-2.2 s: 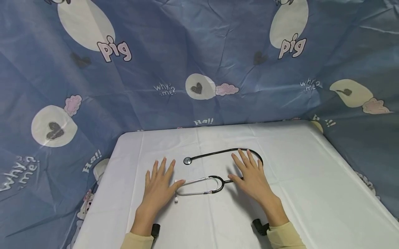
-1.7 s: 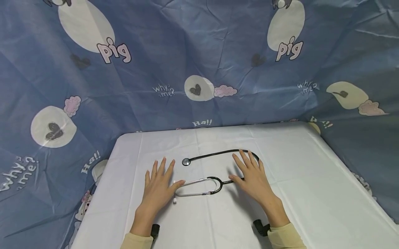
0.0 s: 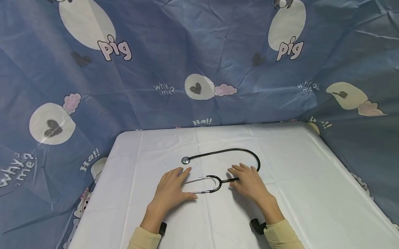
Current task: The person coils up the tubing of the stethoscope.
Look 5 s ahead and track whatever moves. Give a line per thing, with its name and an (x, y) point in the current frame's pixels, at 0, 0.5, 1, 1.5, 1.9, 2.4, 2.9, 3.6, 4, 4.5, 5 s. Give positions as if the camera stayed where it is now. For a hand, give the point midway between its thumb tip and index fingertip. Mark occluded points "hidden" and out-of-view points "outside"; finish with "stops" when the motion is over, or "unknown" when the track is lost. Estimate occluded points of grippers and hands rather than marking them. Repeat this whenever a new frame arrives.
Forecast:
black and silver stethoscope: (221, 182) (221, 182) (221, 185) (220, 179) (220, 175) (219, 168) (218, 165) (218, 165) (214, 164) (208, 165) (206, 168)
left hand: (189, 182) (192, 185) (191, 188) (191, 186) (191, 184) (191, 179) (191, 177) (193, 173) (194, 170) (194, 170) (194, 175)
right hand: (225, 176) (226, 180) (230, 182) (229, 180) (227, 177) (226, 170) (226, 166) (221, 173) (213, 180) (206, 187) (201, 184)

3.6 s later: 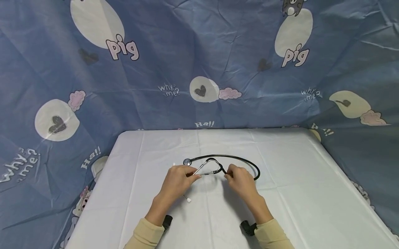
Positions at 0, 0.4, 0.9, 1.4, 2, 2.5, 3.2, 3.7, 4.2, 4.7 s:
black and silver stethoscope: (221, 167) (216, 166) (211, 167) (209, 171) (211, 178) (216, 177) (218, 178) (218, 177) (216, 175) (215, 172)
left hand: (196, 175) (197, 172) (197, 172) (197, 177) (201, 182) (205, 183) (207, 185) (207, 182) (205, 180) (204, 178)
right hand: (223, 176) (215, 183) (209, 189) (204, 186) (205, 174) (207, 168) (208, 167) (208, 168) (211, 170) (209, 172)

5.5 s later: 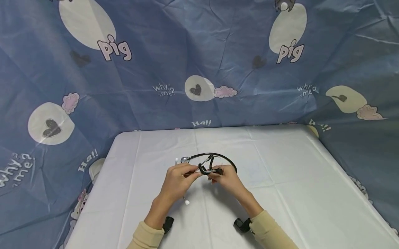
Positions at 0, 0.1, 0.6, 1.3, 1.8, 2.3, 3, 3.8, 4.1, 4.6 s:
black and silver stethoscope: (208, 166) (208, 166) (204, 163) (200, 160) (200, 163) (201, 167) (207, 177) (209, 179) (210, 180) (208, 173)
left hand: (196, 172) (196, 172) (193, 169) (188, 166) (189, 169) (191, 172) (196, 181) (199, 185) (200, 185) (199, 178)

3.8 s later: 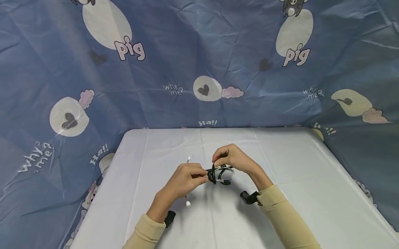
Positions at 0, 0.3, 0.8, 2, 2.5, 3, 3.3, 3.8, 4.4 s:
black and silver stethoscope: (216, 175) (216, 176) (214, 169) (210, 163) (205, 161) (205, 161) (203, 160) (207, 165) (211, 172)
left hand: (205, 179) (206, 179) (206, 173) (200, 168) (196, 165) (195, 164) (193, 163) (198, 169) (201, 177)
right hand: (209, 164) (208, 166) (209, 169) (209, 175) (209, 179) (209, 185) (208, 186) (208, 178) (208, 165)

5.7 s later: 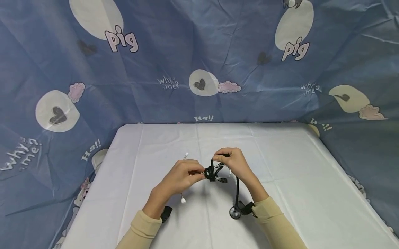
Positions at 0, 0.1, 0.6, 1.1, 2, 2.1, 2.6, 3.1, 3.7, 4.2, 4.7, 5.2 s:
black and silver stethoscope: (213, 173) (213, 173) (212, 167) (209, 162) (204, 158) (204, 158) (200, 157) (199, 159) (202, 165) (207, 170) (210, 171) (212, 175)
left hand: (202, 177) (202, 176) (202, 172) (200, 167) (193, 164) (193, 164) (190, 163) (188, 165) (192, 171) (194, 176) (198, 177) (201, 180)
right hand: (208, 157) (208, 158) (212, 162) (210, 165) (206, 172) (206, 173) (208, 175) (210, 175) (211, 165) (208, 160) stops

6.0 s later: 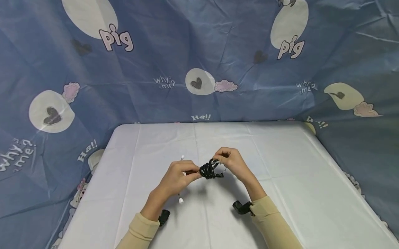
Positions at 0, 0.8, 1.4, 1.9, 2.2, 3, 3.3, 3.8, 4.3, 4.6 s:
black and silver stethoscope: (209, 170) (206, 160) (204, 156) (199, 156) (199, 158) (205, 164) (207, 167) (207, 166) (211, 168) (213, 169)
left hand: (199, 175) (196, 167) (194, 163) (188, 162) (188, 164) (193, 171) (195, 173) (197, 172) (200, 173) (201, 174)
right hand: (209, 158) (211, 166) (207, 166) (206, 173) (205, 171) (208, 165) (210, 158) (213, 159) (215, 163) (216, 162)

